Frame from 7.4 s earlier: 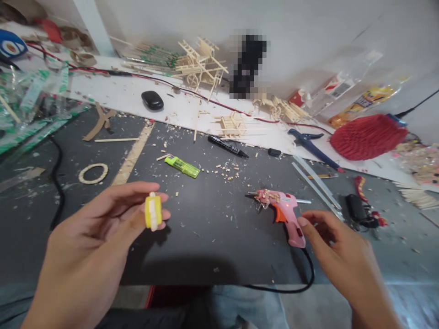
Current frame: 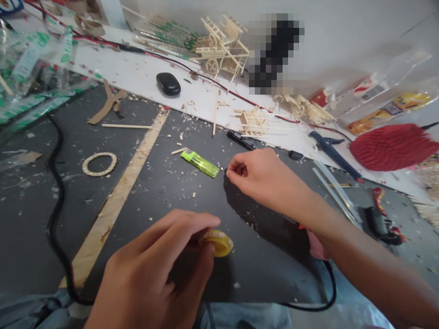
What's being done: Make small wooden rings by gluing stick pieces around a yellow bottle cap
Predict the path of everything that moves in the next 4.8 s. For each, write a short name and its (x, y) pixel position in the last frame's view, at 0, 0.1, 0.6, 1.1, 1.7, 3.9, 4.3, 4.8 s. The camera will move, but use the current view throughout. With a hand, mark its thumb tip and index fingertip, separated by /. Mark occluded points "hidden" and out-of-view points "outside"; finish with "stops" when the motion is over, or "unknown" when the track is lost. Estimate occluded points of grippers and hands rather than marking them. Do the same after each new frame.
yellow bottle cap: (217, 244) (219, 245) (222, 249) (219, 252) (219, 251) hidden (221, 248) (253, 240)
curved strip of glued wooden pieces: (221, 235) (222, 236) (224, 238) (223, 242) (222, 240) hidden (220, 235) (252, 225)
tiny wooden stick piece: (226, 173) (233, 182) (234, 234) (229, 238) hidden hidden hidden hidden
left hand: (201, 235)/(218, 226) (201, 236)/(218, 227) (202, 242)/(220, 237) (201, 245)/(220, 241) (204, 242)/(218, 242) unknown
right hand: (235, 173)/(232, 183) (237, 184)/(237, 194) (223, 249)/(233, 248) (217, 251)/(225, 254) (220, 244)/(226, 251) (218, 246)/(228, 259) (254, 213)/(275, 238) (251, 246)/(252, 238)

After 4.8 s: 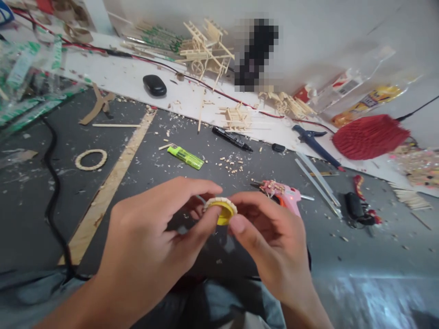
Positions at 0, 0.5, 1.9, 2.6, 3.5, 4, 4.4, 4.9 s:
yellow bottle cap: (221, 213) (223, 215) (216, 205) (215, 208) (216, 205) (226, 206) (225, 210) (215, 204)
left hand: (214, 201)/(217, 197) (222, 207)/(226, 198) (217, 196)/(213, 182) (213, 199)/(213, 184) (226, 204)/(214, 186) (224, 202)/(224, 193) (221, 205)/(223, 200) (212, 199)/(208, 197)
right hand: (220, 218)/(221, 212) (235, 212)/(224, 217) (227, 208)/(218, 202) (225, 209)/(214, 212) (216, 213)/(213, 205) (228, 208)/(224, 205) (228, 210)/(223, 210) (214, 211)/(219, 204)

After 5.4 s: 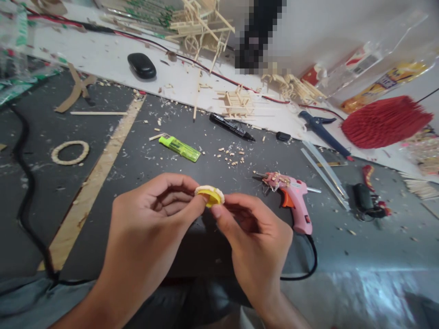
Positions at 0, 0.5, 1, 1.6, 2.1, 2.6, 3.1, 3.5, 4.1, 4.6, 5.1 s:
yellow bottle cap: (210, 197) (214, 200) (215, 204) (211, 203) (208, 208) (208, 207) (211, 200) (208, 199) (210, 201) (211, 203) (209, 208)
curved strip of glued wooden pieces: (211, 189) (215, 192) (216, 199) (213, 198) (209, 204) (208, 205) (211, 193) (208, 192) (209, 194) (211, 194) (208, 197)
left hand: (209, 196)/(200, 189) (212, 199)/(204, 192) (203, 203)/(212, 205) (202, 196)/(208, 203) (200, 204)/(206, 207) (199, 202)/(204, 210) (208, 196)/(208, 197) (206, 194)/(201, 198) (211, 197)/(202, 198) (212, 198)/(205, 196) (204, 203)/(200, 202)
right hand: (212, 207)/(216, 202) (213, 208)/(219, 205) (214, 208)/(213, 200) (207, 207)/(208, 201) (208, 213)/(203, 207) (205, 211)/(200, 206) (213, 205)/(211, 196) (212, 200)/(211, 199) (207, 204)/(216, 200) (217, 200)/(221, 203) (220, 203)/(225, 208)

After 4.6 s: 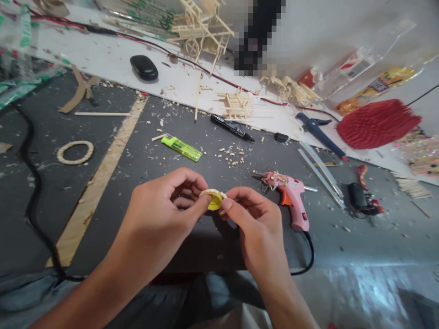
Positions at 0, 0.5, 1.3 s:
curved strip of glued wooden pieces: (213, 192) (210, 196) (204, 195)
left hand: (214, 196)/(207, 195) (206, 201)/(203, 200) (208, 199)/(199, 199)
right hand: (219, 198)/(223, 200) (222, 200)/(226, 206) (213, 204)/(205, 204)

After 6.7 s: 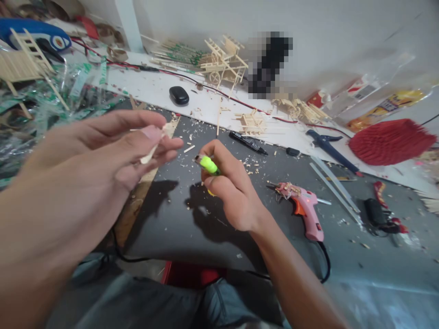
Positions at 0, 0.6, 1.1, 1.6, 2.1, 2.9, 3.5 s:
curved strip of glued wooden pieces: (151, 153) (169, 150) hidden hidden hidden (166, 158) (193, 153)
green lighter: (209, 165) (214, 169) (218, 172) (225, 172) (237, 159) (233, 154) (242, 154)
left hand: (171, 135)/(168, 132) (168, 149)/(166, 148) (204, 176)/(207, 170) unknown
right hand: (205, 181)/(206, 172) (213, 185)/(215, 175) (214, 185)/(217, 179) (220, 185)/(221, 181) (229, 176)/(232, 172) (212, 157)/(217, 166) (208, 153)/(206, 156)

